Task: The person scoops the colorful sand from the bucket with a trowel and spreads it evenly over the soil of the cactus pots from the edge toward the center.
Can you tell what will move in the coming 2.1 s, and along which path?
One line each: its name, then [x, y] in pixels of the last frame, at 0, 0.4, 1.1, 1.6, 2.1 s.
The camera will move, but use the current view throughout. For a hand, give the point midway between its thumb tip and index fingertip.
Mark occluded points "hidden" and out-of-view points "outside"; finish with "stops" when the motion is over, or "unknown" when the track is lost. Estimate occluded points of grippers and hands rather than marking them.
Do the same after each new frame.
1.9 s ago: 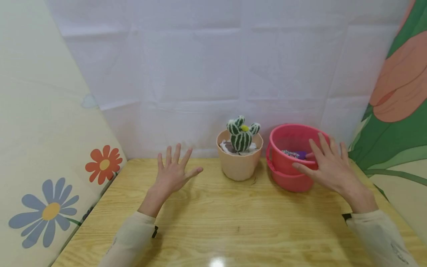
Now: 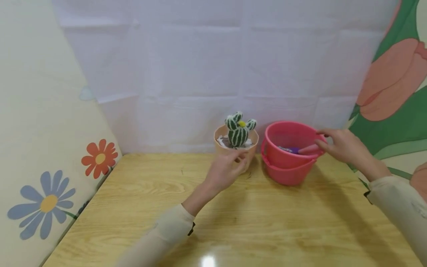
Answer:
left hand: [234, 155] [250, 153] [257, 145] stops
right hand: [299, 138] [292, 139] [286, 144] [285, 152] [286, 145]

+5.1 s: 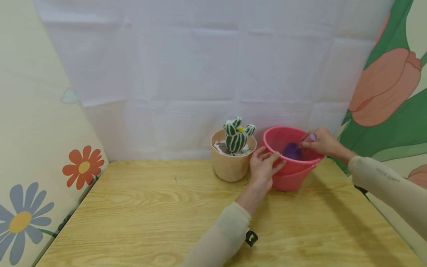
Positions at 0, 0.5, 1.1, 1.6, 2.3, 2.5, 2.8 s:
purple trowel with pink handle: hidden [296, 146] [293, 147] [295, 149] [307, 153] [306, 147] [309, 146]

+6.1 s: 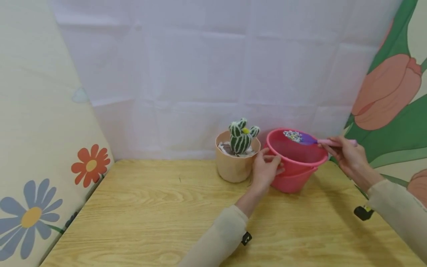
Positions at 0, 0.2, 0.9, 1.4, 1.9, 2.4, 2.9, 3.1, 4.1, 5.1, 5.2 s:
purple trowel with pink handle: hidden [317, 142] [312, 140] [304, 139] [296, 137] [288, 135] [280, 134] [278, 134] [272, 133] [278, 131] [279, 131]

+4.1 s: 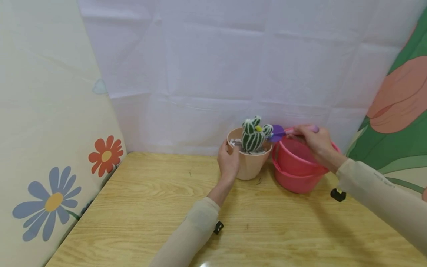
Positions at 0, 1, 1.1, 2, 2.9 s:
purple trowel with pink handle: [286, 132] [291, 130] [293, 131] [305, 131] [321, 135]
right hand: [277, 127] [282, 126] [283, 126] [295, 127] [311, 131]

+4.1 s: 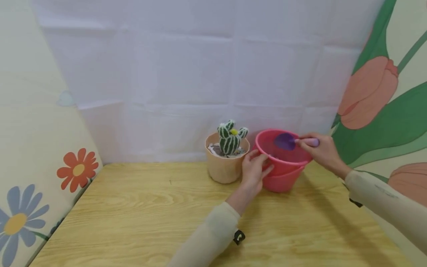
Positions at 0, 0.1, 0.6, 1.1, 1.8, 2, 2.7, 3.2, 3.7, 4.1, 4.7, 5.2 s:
purple trowel with pink handle: hidden [295, 141] [291, 142] [289, 146] [286, 146] [286, 146] [282, 147] [280, 148] [284, 149] [292, 150] [293, 147] [297, 144]

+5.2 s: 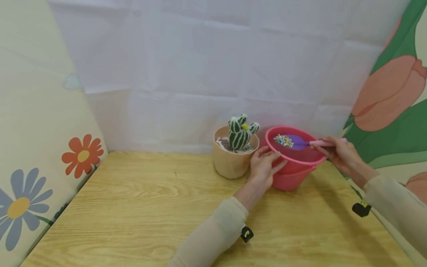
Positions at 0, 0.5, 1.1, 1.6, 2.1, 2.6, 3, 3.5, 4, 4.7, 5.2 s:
purple trowel with pink handle: [310, 143] [317, 145] [320, 147] [324, 147] [321, 148] [320, 149] [315, 149] [310, 146] [301, 147] [283, 147] [280, 144]
left hand: [260, 148] [260, 148] [260, 149] [259, 154] [246, 151] [235, 146] [225, 141] [204, 138] [204, 141] stops
right hand: [303, 137] [311, 139] [315, 142] [319, 142] [318, 143] [316, 143] [311, 143] [307, 141] [297, 140] [278, 139] [275, 136]

